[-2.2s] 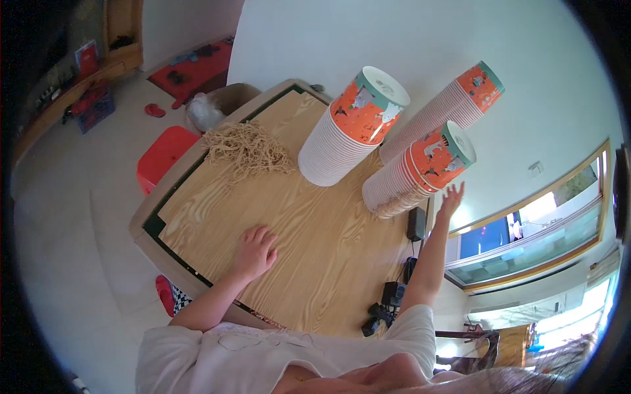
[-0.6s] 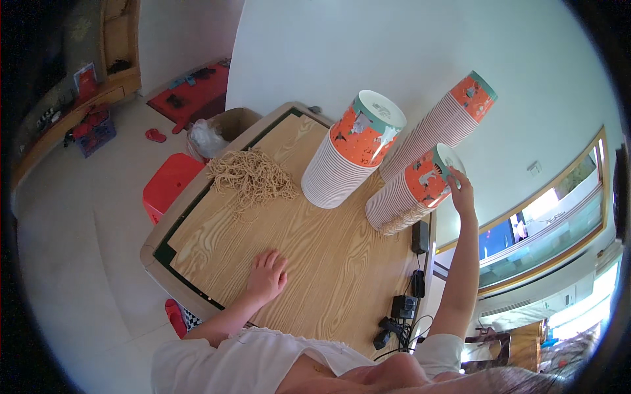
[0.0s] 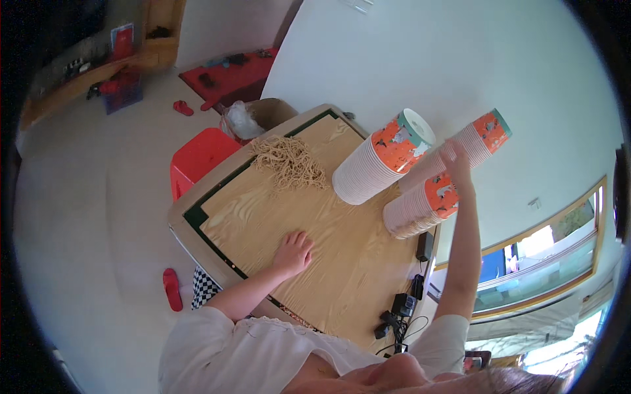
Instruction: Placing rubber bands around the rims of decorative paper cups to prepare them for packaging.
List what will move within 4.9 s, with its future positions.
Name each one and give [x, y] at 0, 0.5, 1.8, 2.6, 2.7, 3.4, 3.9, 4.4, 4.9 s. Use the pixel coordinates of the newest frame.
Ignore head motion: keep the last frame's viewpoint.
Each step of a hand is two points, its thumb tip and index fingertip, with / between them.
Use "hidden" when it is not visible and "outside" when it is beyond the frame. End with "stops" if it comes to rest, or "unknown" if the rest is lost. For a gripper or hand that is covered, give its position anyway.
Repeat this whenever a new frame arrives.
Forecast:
orange and green paper bucket with white inside: [404, 140] [403, 141] [413, 132] [310, 257] [322, 259] [331, 283] stops
piece of tan twine: hidden hidden hidden hidden hidden hidden [353, 123] [260, 133] [260, 267]
left hand: [309, 255]/[310, 242] [312, 256]/[309, 245] [377, 206]/[383, 186] [278, 246]/[288, 221] [276, 256]/[284, 230] [282, 197]/[279, 190] [403, 47]/[394, 48] outside [274, 251]/[275, 249]
right hand: [443, 155]/[448, 143] [421, 139]/[424, 135] [438, 127]/[439, 124] [332, 255]/[332, 252] [338, 254]/[339, 252] [348, 252]/[348, 249] stops

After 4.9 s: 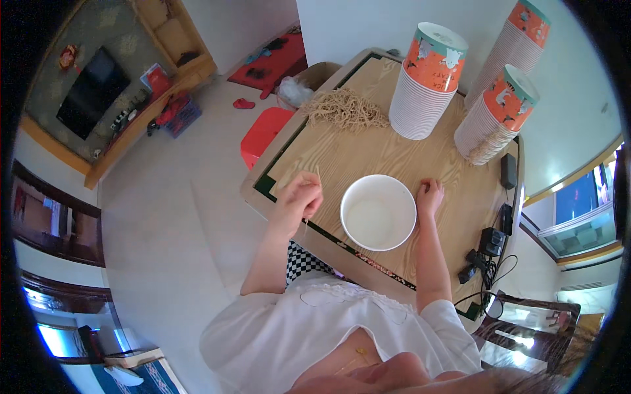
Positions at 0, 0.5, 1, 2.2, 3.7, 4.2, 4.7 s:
piece of tan twine: [311, 209] [323, 223] [336, 227] [361, 195] [364, 195] [366, 195] [357, 203]
left hand: [321, 191]/[323, 188] [340, 197]/[339, 195] [380, 191]/[375, 191] [377, 197]/[378, 184] [369, 194]/[369, 195] [369, 196]/[368, 195] [378, 200]/[377, 199]
right hand: [425, 185]/[425, 184] [427, 184]/[427, 182] [435, 179]/[435, 175] [380, 207]/[386, 194] [377, 205]/[385, 196] [376, 203]/[381, 201] [389, 200]/[386, 201]

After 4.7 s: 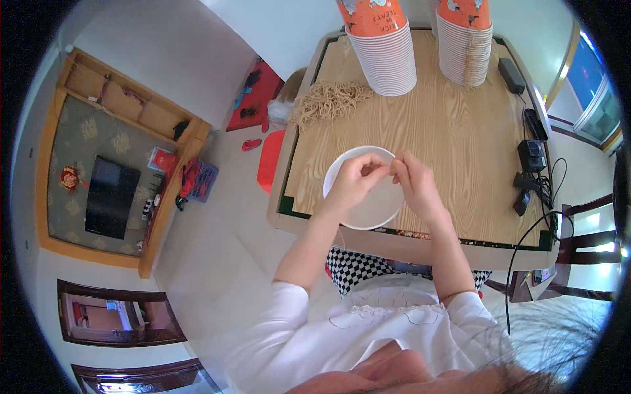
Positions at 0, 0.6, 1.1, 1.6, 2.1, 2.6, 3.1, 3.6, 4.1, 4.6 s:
orange and green paper bucket with white inside: [367, 195] [367, 195] [376, 183] [372, 181] [369, 181] [367, 182] [367, 183] [356, 185] [388, 203] [420, 207]
piece of tan twine: [367, 182] [383, 167] [348, 231] [348, 232] [348, 234] [348, 234] [347, 230] [375, 145] [399, 158] [434, 153]
left hand: [386, 168]/[385, 168] [387, 165]/[387, 166] [390, 161]/[387, 160] [385, 161]/[382, 159] [386, 163]/[383, 160] [386, 160]/[383, 159] [377, 164]/[379, 151] [359, 142]/[358, 141] [377, 145]/[384, 149] [430, 142]/[433, 144]
right hand: [397, 163]/[396, 166] [396, 170]/[398, 163] [403, 164]/[407, 155] [400, 174]/[397, 152] [401, 175]/[395, 152] [400, 159]/[393, 151] [400, 150]/[398, 152] [401, 133]/[400, 134] [398, 131]/[397, 128] [509, 101]/[502, 82]

